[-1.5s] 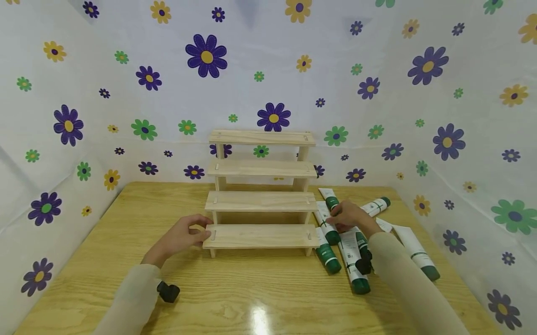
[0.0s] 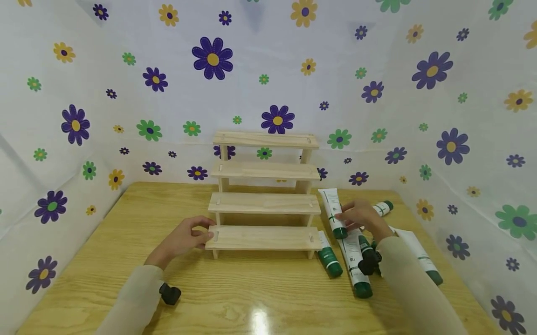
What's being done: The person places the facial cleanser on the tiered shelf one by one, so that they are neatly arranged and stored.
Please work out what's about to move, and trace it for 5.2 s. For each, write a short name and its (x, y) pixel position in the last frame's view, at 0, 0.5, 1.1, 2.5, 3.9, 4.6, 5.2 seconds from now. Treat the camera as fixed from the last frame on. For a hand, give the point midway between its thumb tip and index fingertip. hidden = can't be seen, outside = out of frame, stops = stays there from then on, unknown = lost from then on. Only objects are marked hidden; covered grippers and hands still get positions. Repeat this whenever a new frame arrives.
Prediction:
tall white cleanser tube with green cap: (334, 213) (340, 193) (340, 169) (310, 129) (268, 115) (252, 113) (243, 112)
right hand: (338, 213) (342, 194) (342, 172) (315, 136) (273, 121) (256, 119) (248, 118)

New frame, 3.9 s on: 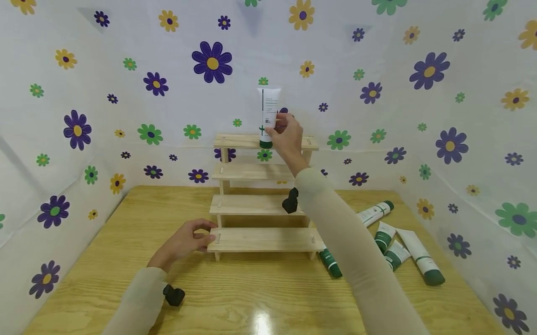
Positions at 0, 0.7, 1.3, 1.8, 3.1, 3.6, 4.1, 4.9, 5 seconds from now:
tall white cleanser tube with green cap: (268, 117) (252, 115) (243, 115) stops
right hand: (272, 123) (256, 122) (248, 121) (245, 120) (296, 133) (322, 143) (331, 164) (333, 192) (334, 194)

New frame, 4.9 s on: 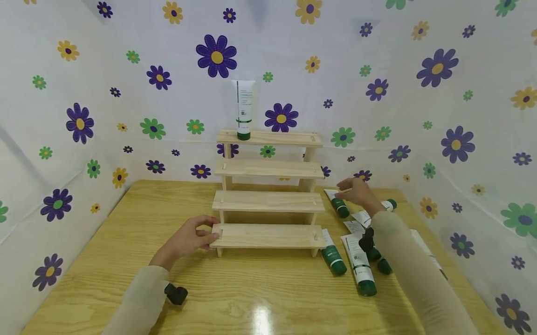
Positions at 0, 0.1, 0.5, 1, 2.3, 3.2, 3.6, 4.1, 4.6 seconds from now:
short green and white cleanser tube: (337, 203) (337, 203) (337, 203) (333, 202) (341, 161) (343, 133) (331, 124) (313, 118) (301, 113)
right hand: (336, 189) (337, 192) (339, 199) (338, 205) (345, 170) (345, 144) (333, 137) (316, 131) (303, 125)

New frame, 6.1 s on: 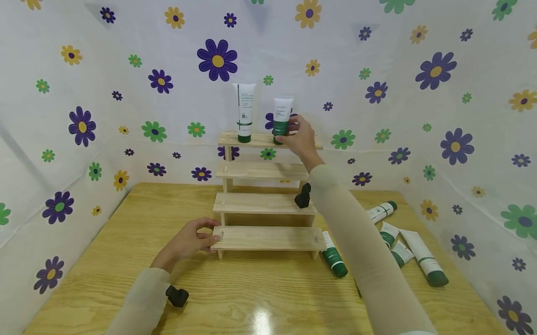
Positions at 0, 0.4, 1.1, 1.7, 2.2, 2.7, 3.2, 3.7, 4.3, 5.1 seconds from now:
right hand: (283, 131) (282, 130) (282, 130) (307, 137) (343, 161) (363, 184) (366, 196) (373, 207) (375, 211) (377, 214)

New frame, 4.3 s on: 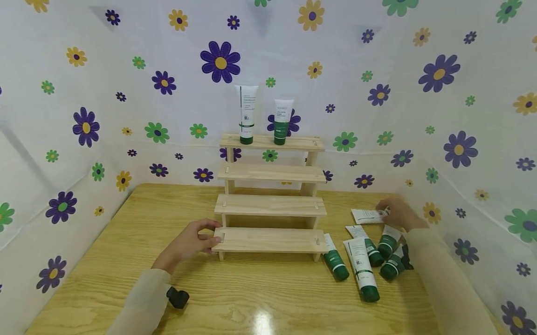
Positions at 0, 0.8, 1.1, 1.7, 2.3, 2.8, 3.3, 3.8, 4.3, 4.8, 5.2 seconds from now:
tall white cleanser tube with green cap: (374, 217) (375, 213) (374, 214) (373, 202) (368, 187) (365, 179) (362, 171) (359, 160) (355, 147) (343, 135) (335, 128)
right hand: (377, 213) (379, 217) (378, 216) (375, 207) (367, 192) (363, 182) (358, 173) (354, 161) (348, 149) (339, 138) (332, 131)

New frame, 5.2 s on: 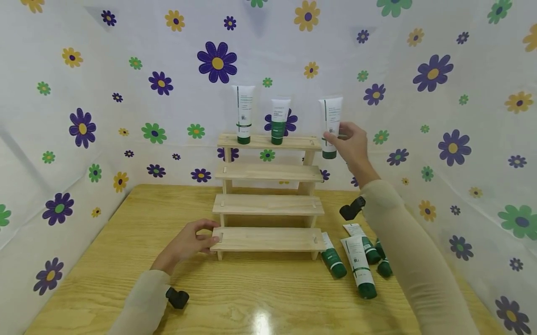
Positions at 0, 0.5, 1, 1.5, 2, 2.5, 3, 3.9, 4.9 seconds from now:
tall white cleanser tube with green cap: (331, 127) (323, 120) (317, 117) stops
right hand: (329, 130) (322, 122) (316, 119) (311, 122) (311, 121) (310, 120) (310, 120) (311, 122) (326, 131)

